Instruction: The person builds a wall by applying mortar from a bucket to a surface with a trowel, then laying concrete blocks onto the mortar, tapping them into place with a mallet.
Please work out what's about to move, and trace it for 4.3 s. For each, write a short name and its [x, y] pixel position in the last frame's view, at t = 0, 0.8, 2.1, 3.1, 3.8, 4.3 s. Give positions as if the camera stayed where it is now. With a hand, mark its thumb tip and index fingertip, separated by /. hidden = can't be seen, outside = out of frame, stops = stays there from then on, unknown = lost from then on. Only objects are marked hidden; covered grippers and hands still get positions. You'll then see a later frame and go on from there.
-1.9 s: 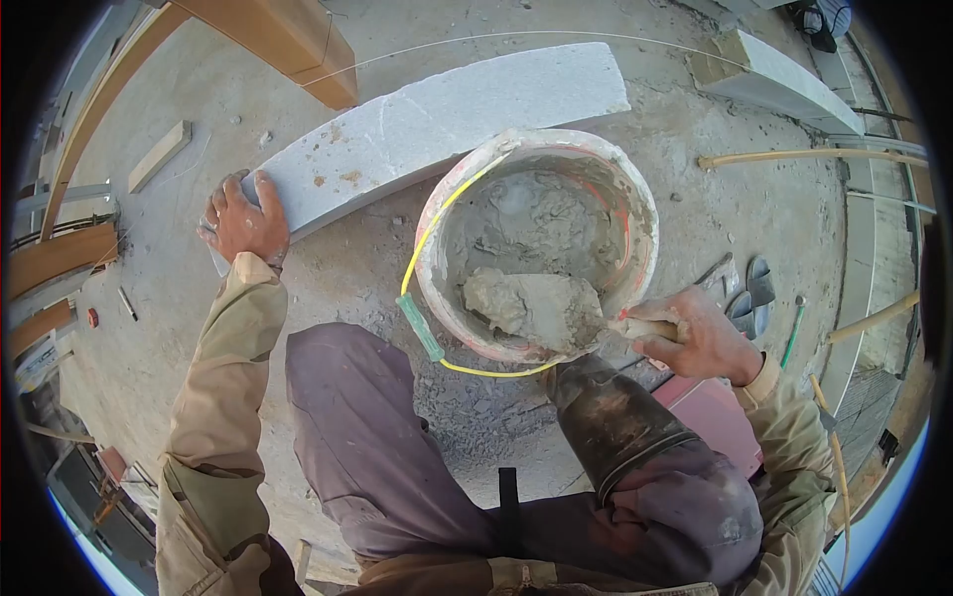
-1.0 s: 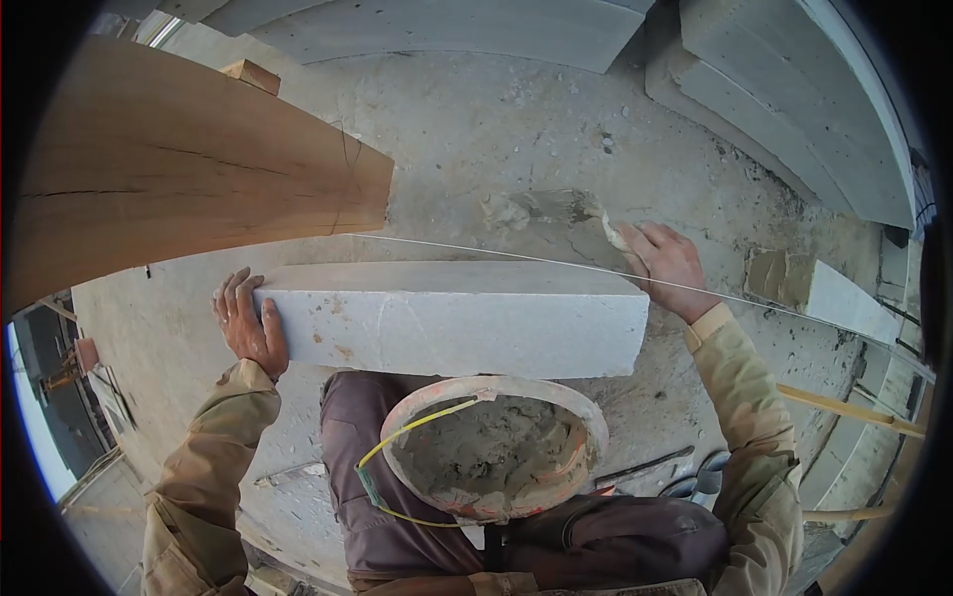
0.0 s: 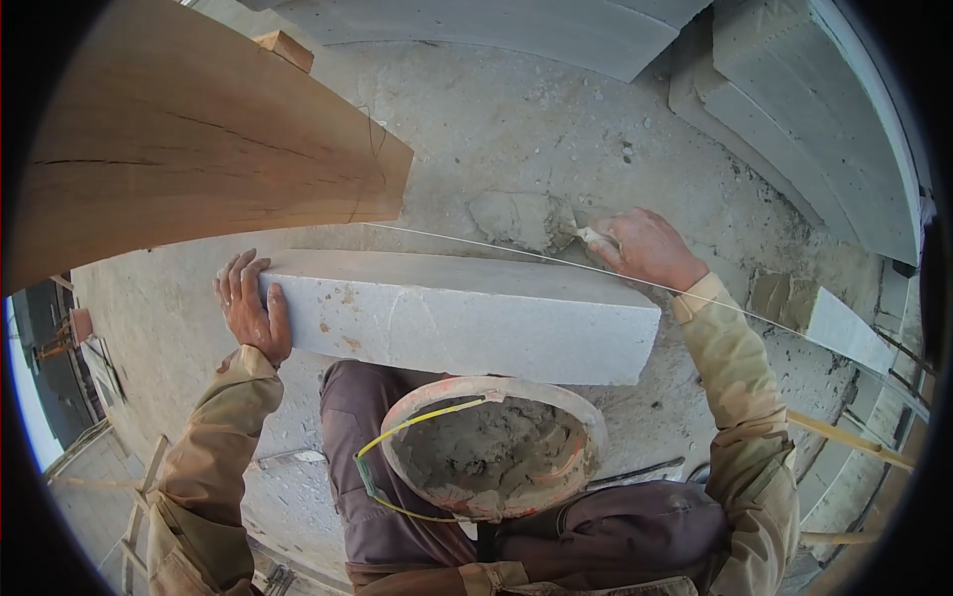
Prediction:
mortar trowel with wooden handle: [548, 225] [568, 230] [545, 225] [666, 273] [679, 319] [564, 490]
right hand: [598, 243]/[598, 231] [619, 253]/[614, 233] [593, 232]/[598, 227] [697, 309]/[700, 295] [692, 339]/[697, 323] [610, 544]/[627, 527]

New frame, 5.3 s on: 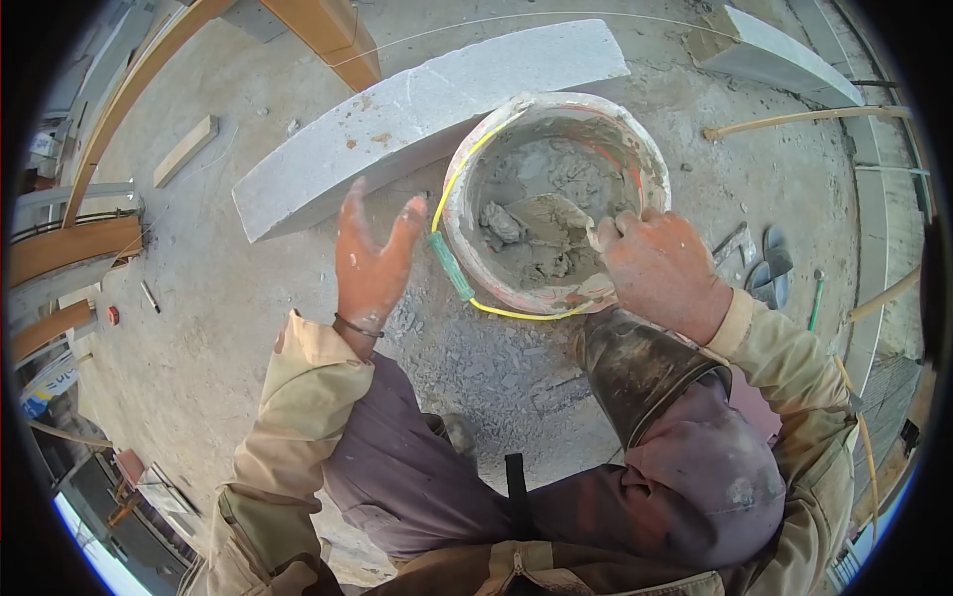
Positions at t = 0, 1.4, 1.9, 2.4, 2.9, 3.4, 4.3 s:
mortar trowel with wooden handle: [566, 223] [444, 8] [457, 17] [463, 42] [505, 35] [461, 37] [549, 16]
left hand: [414, 203]/[362, 185] [317, 117]/[302, 106] [313, 119]/[302, 106] [318, 118]/[305, 112] [318, 117]/[305, 112] [317, 119]/[304, 112] [316, 116]/[308, 105]
right hand: [621, 266]/[627, 246] outside outside [503, 17]/[496, 17] [545, 13]/[534, 15] [504, 19]/[507, 20] outside/[583, 1]

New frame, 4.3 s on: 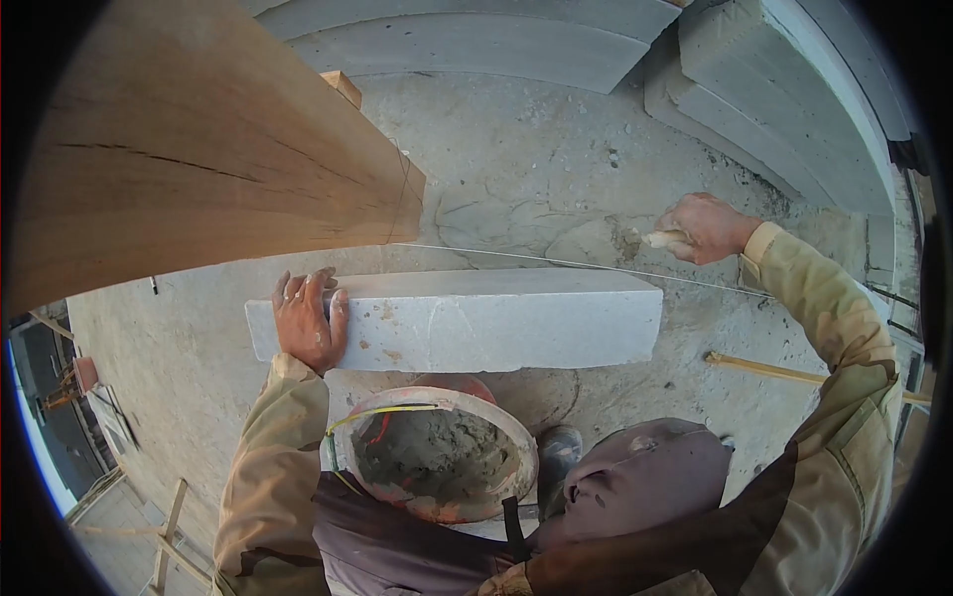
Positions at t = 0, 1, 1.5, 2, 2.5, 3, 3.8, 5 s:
mortar trowel with wooden handle: [618, 238] [642, 223] [761, 313] [615, 226] [549, 237] [630, 254] [718, 303] [647, 459]
left hand: [337, 295]/[331, 270] [338, 298]/[334, 274] [337, 296]/[333, 275] [340, 293]/[335, 275] [339, 294]/[335, 276] [340, 296]/[335, 278] [339, 295]/[336, 277] [350, 296]/[352, 278]
right hand: [677, 248]/[662, 234] [678, 217]/[690, 214] [801, 359]/[791, 355] [650, 273]/[648, 248] [584, 258]/[583, 244] [663, 289]/[659, 274] [714, 331]/[716, 338] [666, 524]/[680, 500]

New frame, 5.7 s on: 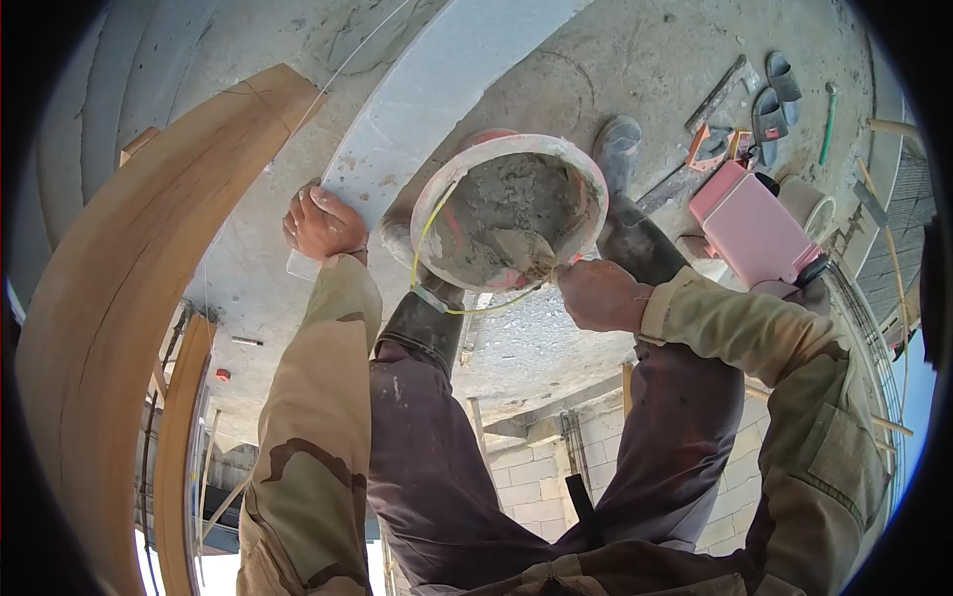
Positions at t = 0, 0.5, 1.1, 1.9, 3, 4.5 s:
mortar trowel with wooden handle: [533, 256] [535, 282] outside outside outside outside
right hand: [574, 302]/[573, 287] [595, 309]/[594, 303] outside outside outside outside

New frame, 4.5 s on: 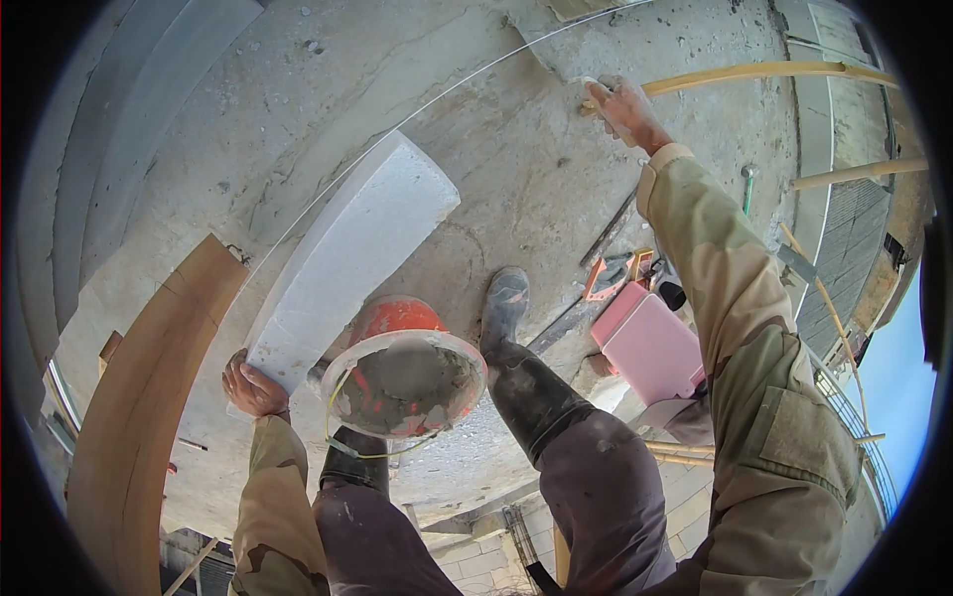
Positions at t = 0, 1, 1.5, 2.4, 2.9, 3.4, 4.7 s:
mortar trowel with wooden handle: [566, 63] [605, 224] [411, 391] [448, 418] stops
long white concrete block: [351, 250] [351, 250] [351, 250] [334, 285] [392, 286] [633, 248] [394, 104]
left hand: [245, 362]/[243, 350] [245, 362]/[242, 350] [245, 363]/[239, 349] [222, 387]/[243, 389] [218, 392]/[233, 398] [299, 348]/[321, 348] [192, 223]/[213, 237]
right hand: [588, 85]/[593, 96] [648, 276]/[650, 280] [426, 443]/[433, 417] [386, 155]/[397, 164] [538, 169]/[532, 178] [860, 164]/[834, 162] outside

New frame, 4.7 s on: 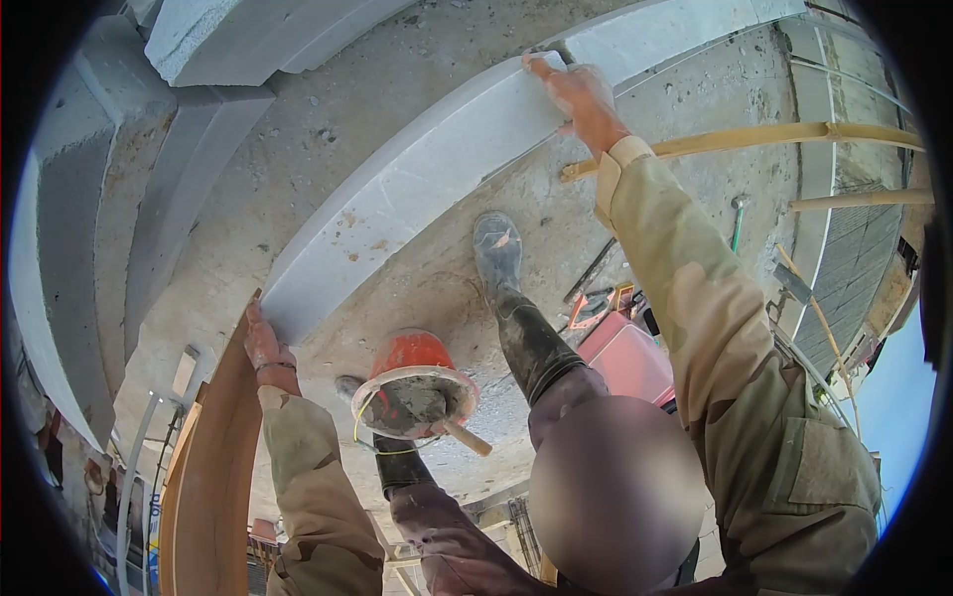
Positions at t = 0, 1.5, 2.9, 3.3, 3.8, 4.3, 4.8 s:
long white concrete block: [399, 182] [403, 184] [406, 191] [408, 194] [405, 184] [381, 192] [391, 190]
left hand: [251, 298]/[265, 300] [276, 279]/[277, 296] [301, 298]/[286, 292] [293, 294]/[281, 290] [288, 290]/[278, 287] [320, 376]/[321, 364] [287, 314]/[320, 289]
right hand: [530, 59]/[549, 87] [449, 113]/[470, 85] [463, 110]/[487, 75] [456, 115]/[472, 87] [461, 105]/[489, 78] [339, 254]/[321, 211] [313, 284]/[314, 242]

